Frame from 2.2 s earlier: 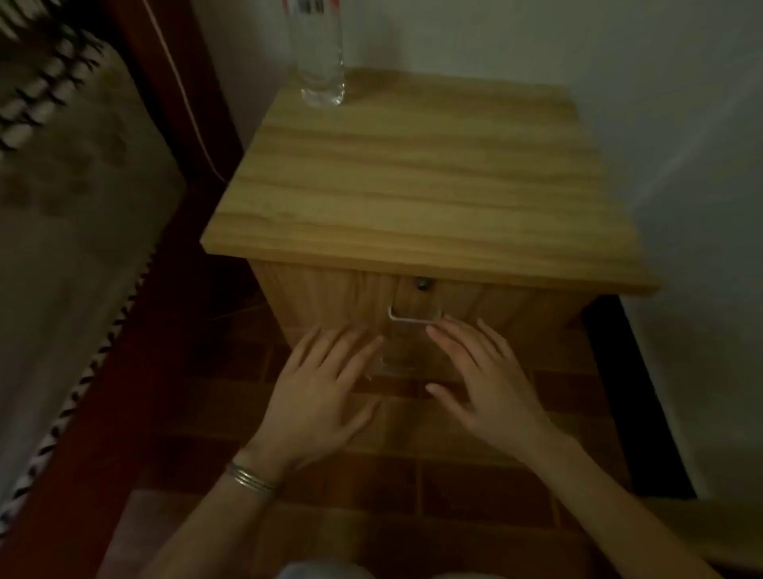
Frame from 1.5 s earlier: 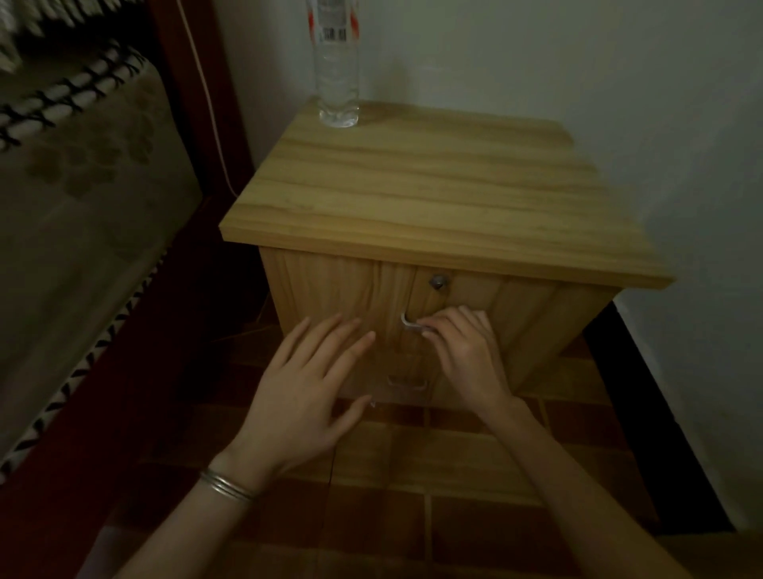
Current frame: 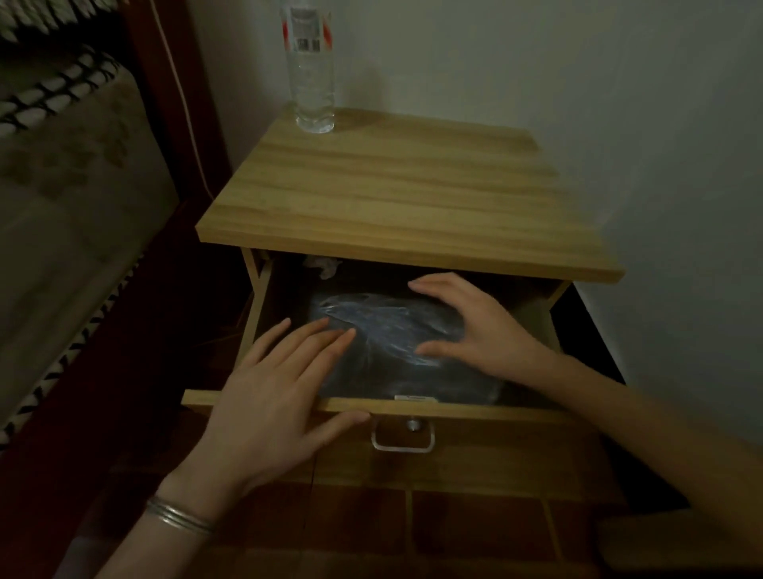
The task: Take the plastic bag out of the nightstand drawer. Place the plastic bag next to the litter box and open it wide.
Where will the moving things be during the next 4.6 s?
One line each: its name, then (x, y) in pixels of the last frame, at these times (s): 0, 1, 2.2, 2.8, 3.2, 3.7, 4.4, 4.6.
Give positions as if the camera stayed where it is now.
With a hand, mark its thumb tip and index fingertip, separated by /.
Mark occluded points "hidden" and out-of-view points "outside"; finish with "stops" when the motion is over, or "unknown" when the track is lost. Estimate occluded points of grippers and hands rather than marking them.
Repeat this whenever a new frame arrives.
wooden drawer with metal handle: (399, 412) (399, 412) (402, 380) (398, 304) (406, 303) (406, 303) hidden hidden
translucent plastic bag: (387, 334) (447, 343) (490, 524) (489, 465) (550, 467) hidden hidden hidden
left hand: (368, 407)/(349, 337) (360, 412)/(356, 328) (390, 440)/(410, 392) (401, 343)/(414, 304) (388, 332)/(406, 309) unknown
right hand: (408, 350)/(405, 281) (437, 327)/(433, 299) (468, 490)/(464, 484) (474, 442)/(471, 437) (538, 438)/(525, 421) unknown

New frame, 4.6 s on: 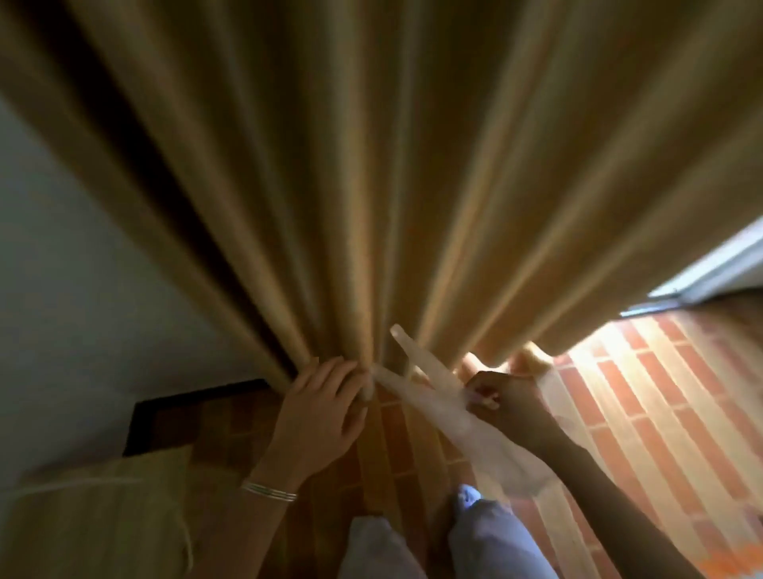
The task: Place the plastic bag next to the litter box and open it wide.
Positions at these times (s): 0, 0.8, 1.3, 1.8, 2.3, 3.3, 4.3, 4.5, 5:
translucent plastic bag: (477, 432) outside outside outside outside outside outside outside outside
left hand: (365, 407)/(366, 376) outside outside outside outside outside outside outside outside
right hand: (472, 410)/(467, 402) outside outside outside outside outside outside outside outside

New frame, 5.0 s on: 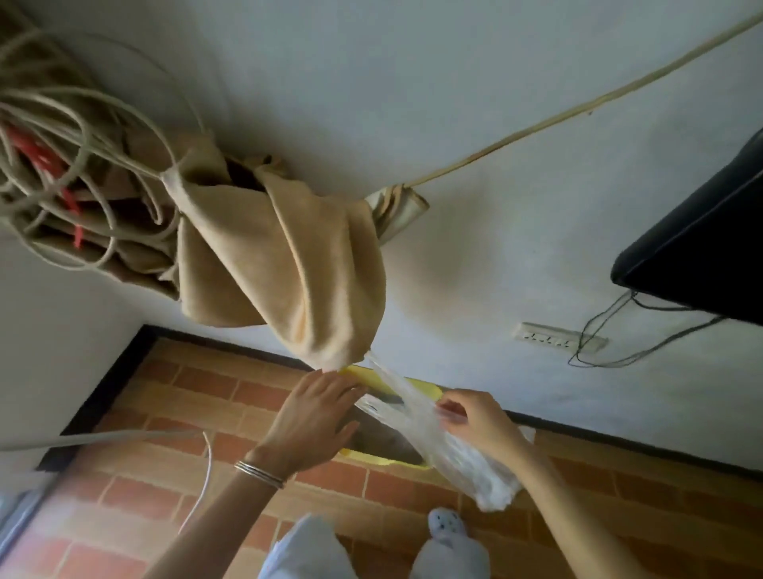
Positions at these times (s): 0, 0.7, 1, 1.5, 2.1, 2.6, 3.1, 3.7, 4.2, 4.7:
translucent plastic bag: (447, 444) (459, 497) (407, 510) (366, 506) (358, 502) (369, 507) (381, 511) (371, 542) stops
left hand: (358, 425)/(365, 395) (408, 545)/(387, 513) (372, 549)/(350, 527) (347, 516)/(333, 508) (347, 517)/(337, 508) (355, 523)/(344, 513) (349, 520)/(344, 516) (348, 527)/(349, 529) (347, 528)/(348, 527) (352, 524)/(355, 527)
right hand: (435, 423)/(432, 412) (434, 483)/(431, 479) (390, 500)/(386, 497) (353, 504)/(347, 498) (349, 494)/(346, 489) (356, 500)/(341, 500) (358, 506)/(357, 502) (383, 522)/(370, 514) (368, 508)/(368, 509) (366, 509)/(365, 512)

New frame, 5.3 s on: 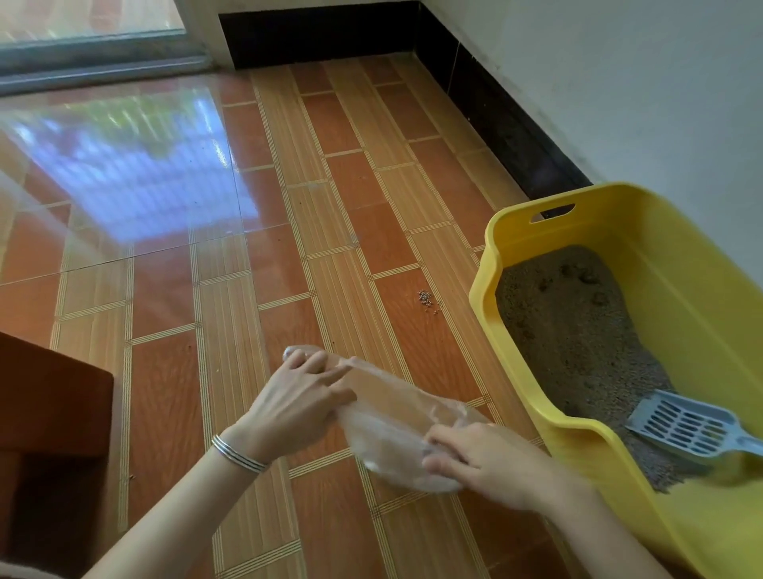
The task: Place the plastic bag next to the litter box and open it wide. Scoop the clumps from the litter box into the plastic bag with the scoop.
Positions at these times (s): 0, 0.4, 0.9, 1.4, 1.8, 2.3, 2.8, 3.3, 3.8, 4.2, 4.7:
translucent plastic bag: (393, 430) (404, 425) (400, 440) (440, 407) (421, 384) (411, 400) (425, 402) (401, 398) stops
light blue slotted litter scoop: (697, 430) (697, 430) (697, 430) (697, 430) (697, 430) (697, 430) (697, 430) (697, 430) (691, 432) (667, 424) (639, 432)
left hand: (340, 406)/(346, 407) (374, 421)/(337, 437) (355, 417)/(341, 370) (392, 359)/(399, 379) (390, 428)/(393, 399) (404, 386)/(380, 386) (401, 392)/(416, 364) (561, 403)/(559, 375) (584, 372)/(569, 352) (531, 330)/(517, 313) (514, 293)/(501, 286)
right hand: (419, 464)/(429, 451) (430, 426)/(450, 459) (445, 483)/(470, 493) (432, 464)/(448, 474) (436, 445)/(438, 446) (448, 417)/(448, 409) (448, 415)/(449, 365) (695, 445)/(693, 409) (742, 440)/(743, 413) (722, 448)/(725, 420) (694, 460)/(692, 434)

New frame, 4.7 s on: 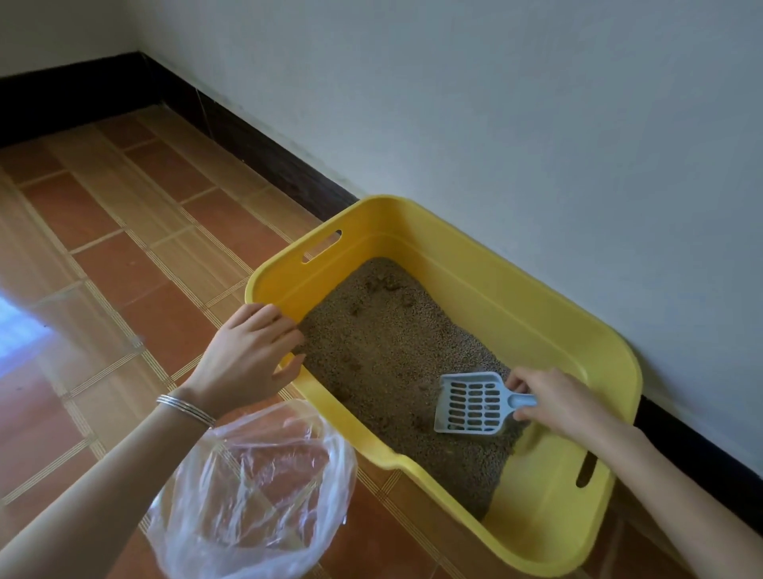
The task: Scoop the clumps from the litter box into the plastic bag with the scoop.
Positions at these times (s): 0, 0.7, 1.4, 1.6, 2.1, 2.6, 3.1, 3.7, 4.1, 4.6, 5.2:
light blue slotted litter scoop: (480, 404) (477, 409) (418, 399) (394, 390) (347, 351) (386, 336) (393, 368) (340, 344) (357, 324) (385, 330) (373, 362)
dark litter clumps: (348, 368) (348, 368) (348, 368) (348, 368) (324, 332) (365, 336) (378, 372) (321, 337) (340, 322) (368, 335) (357, 366)
left hand: (302, 347)/(293, 342) (289, 326)/(279, 334) (289, 341)/(283, 348) (291, 342)/(284, 349) (287, 347)/(286, 351) (287, 343)/(286, 348) (288, 335)/(282, 339) (283, 340)/(283, 338) (283, 336)/(283, 338) (285, 335)/(282, 338) (264, 354)/(280, 344)
right hand: (514, 418)/(505, 396) (502, 416)/(500, 393) (431, 409)/(433, 394) (406, 399)/(409, 387) (354, 364)/(362, 352) (410, 359)/(416, 343) (416, 385)/(421, 369) (354, 351)/(362, 344) (375, 349)/(385, 338) (407, 360)/(414, 345) (404, 385)/(403, 362)

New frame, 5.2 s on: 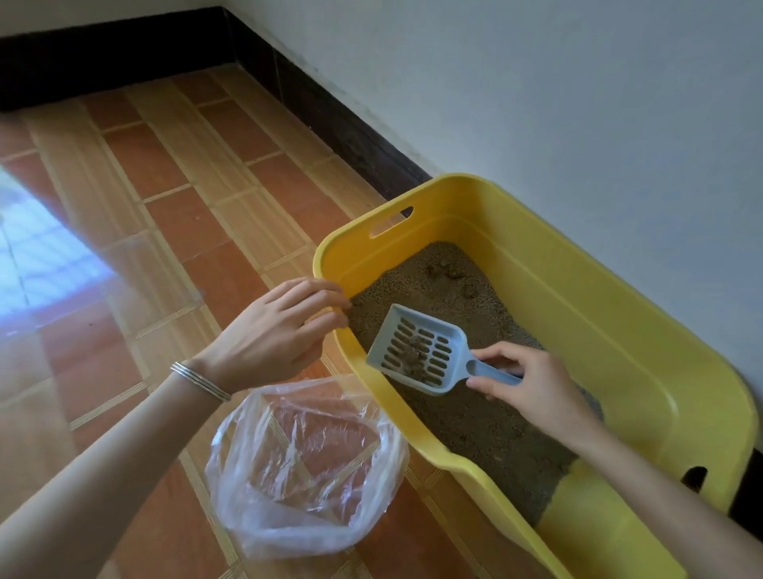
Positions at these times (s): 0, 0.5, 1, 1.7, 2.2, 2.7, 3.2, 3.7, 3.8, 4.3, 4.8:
light blue slotted litter scoop: (429, 353) (338, 414) (313, 415) (310, 411) (425, 358) (515, 342) (479, 303) (456, 281) (451, 277) (462, 296) (471, 317)
dark litter clumps: (414, 355) (339, 427) (322, 430) (305, 475) stops
dark litter clumps: (448, 273) (448, 273) (448, 273) (448, 273) (448, 273) (448, 273) (448, 273) (439, 269) (437, 269) (452, 300) (460, 320)
left hand: (323, 329)/(340, 320) (230, 475)/(235, 443) (227, 485)/(228, 445) (226, 467)/(231, 432) (288, 374)/(298, 343) (366, 294)/(364, 297) (357, 292)/(358, 309) stops
right hand: (467, 383)/(467, 359) (378, 400)/(362, 380) (359, 400)/(350, 398) (370, 385)/(345, 389) (473, 387)/(467, 355) (544, 362)/(546, 347) (493, 316)/(499, 301) (461, 296)/(472, 284) (462, 296)/(473, 284) (483, 327)/(492, 309) (497, 343)/(505, 325)

